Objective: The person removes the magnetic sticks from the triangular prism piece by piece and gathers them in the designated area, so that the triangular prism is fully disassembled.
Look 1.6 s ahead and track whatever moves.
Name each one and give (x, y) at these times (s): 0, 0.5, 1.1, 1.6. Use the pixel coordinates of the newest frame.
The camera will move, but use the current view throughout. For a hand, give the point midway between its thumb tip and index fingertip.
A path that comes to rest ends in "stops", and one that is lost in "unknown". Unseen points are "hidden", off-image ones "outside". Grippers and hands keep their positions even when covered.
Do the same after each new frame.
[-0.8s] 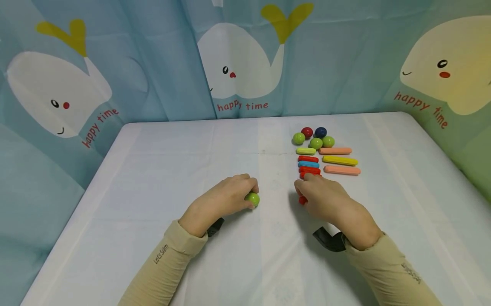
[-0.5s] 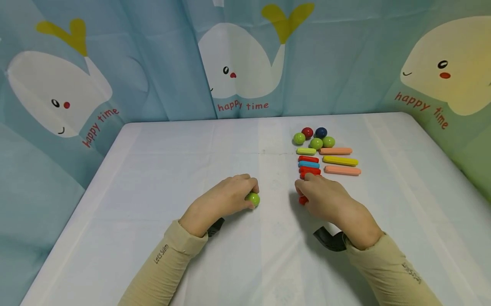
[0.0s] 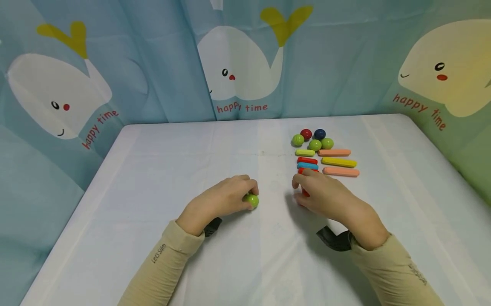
green magnetic ball: (251, 201) (267, 184) (270, 185) (275, 185)
left hand: (263, 203) (278, 186) stops
right hand: (304, 196) (279, 182) (280, 183) (284, 184)

